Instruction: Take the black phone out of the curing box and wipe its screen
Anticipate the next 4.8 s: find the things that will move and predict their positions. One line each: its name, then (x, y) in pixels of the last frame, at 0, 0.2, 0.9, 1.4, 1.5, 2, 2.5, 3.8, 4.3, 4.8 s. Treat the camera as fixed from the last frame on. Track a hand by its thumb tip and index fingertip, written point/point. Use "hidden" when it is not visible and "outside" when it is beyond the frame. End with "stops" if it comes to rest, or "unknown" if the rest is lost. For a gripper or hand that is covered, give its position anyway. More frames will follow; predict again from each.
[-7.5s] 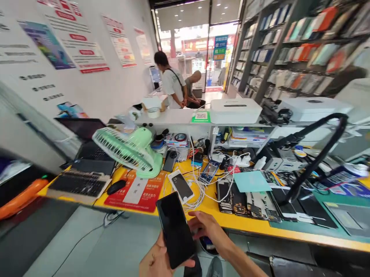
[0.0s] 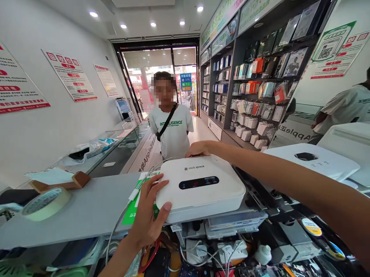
white multi-head charging cable: (133, 195) (133, 195) (133, 195) (133, 195) (133, 195) (133, 195) (133, 195) (124, 189) outside outside
left hand: (167, 200)/(169, 182) (167, 200)/(169, 182) (167, 199)/(169, 182) (167, 199)/(169, 182) (167, 199)/(169, 183) (167, 200)/(169, 182) (167, 200)/(169, 182) (122, 204)/(110, 199) unknown

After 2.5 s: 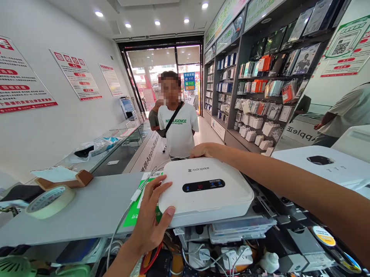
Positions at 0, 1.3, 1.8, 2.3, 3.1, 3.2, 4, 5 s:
white multi-head charging cable: (136, 195) (126, 190) outside outside outside outside hidden hidden
white lidded curing box: (204, 189) (206, 197) (206, 197) (206, 197) (206, 197) (206, 197) (203, 195) (202, 185)
left hand: (170, 204)/(172, 185) (123, 207)/(112, 200) unknown
right hand: (189, 165)/(189, 166) (128, 126)/(137, 127) unknown

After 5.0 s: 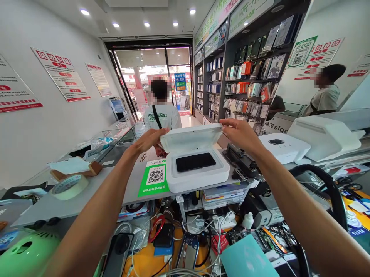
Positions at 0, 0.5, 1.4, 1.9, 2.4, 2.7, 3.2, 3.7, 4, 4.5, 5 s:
white lidded curing box: (195, 159) (194, 157) (194, 156) (194, 156) (195, 164) (196, 169) (210, 181) stops
black phone with photo lock screen: (195, 162) (195, 162) (193, 162) (194, 160) (229, 158) (309, 178) outside hidden hidden hidden hidden
left hand: (168, 127)/(168, 142) (166, 116)/(171, 126) stops
right hand: (224, 129)/(218, 123) (215, 113)/(212, 111) (208, 167)/(196, 151) (209, 166)/(195, 146) (246, 173)/(247, 140) (315, 204)/outside outside unknown

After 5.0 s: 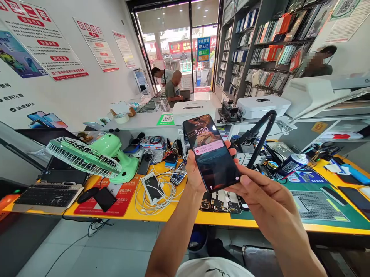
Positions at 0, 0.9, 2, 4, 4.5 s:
black phone with photo lock screen: (211, 153) (207, 172) (210, 213) hidden hidden
left hand: (191, 149)/(228, 144) (184, 167)/(220, 169) (187, 202)/(231, 211) unknown
right hand: (244, 176)/(236, 164) (238, 192)/(227, 188) (231, 172)/(223, 165) unknown

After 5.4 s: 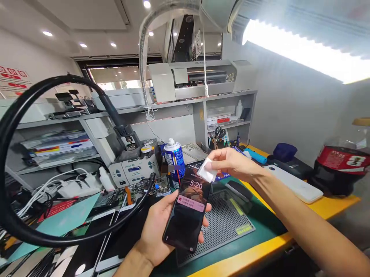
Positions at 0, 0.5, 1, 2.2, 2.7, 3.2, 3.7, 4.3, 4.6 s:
black phone with photo lock screen: (188, 208) (190, 214) (189, 219) (183, 216) (179, 209) (168, 205) (157, 204) (162, 213) (172, 231)
small white wiping cloth: (207, 170) (192, 172) (188, 181) (177, 198) (170, 194) (155, 238) (149, 264) (185, 256) (193, 263)
left hand: (179, 190)/(204, 199) (180, 194)/(208, 212) (182, 196)/(208, 217) (162, 190)/(200, 212) (156, 187)/(191, 195) (136, 193)/(177, 186) (137, 201)/(160, 184) (145, 208)/(168, 190) (154, 220)/(176, 202)
right hand: (207, 168)/(207, 169) (191, 170)/(199, 178) (186, 182)/(195, 178) (175, 190)/(181, 160) (166, 191)/(188, 150) (159, 231)/(185, 175) (151, 254)/(176, 199) (186, 249)/(182, 214) (195, 254)/(191, 215)

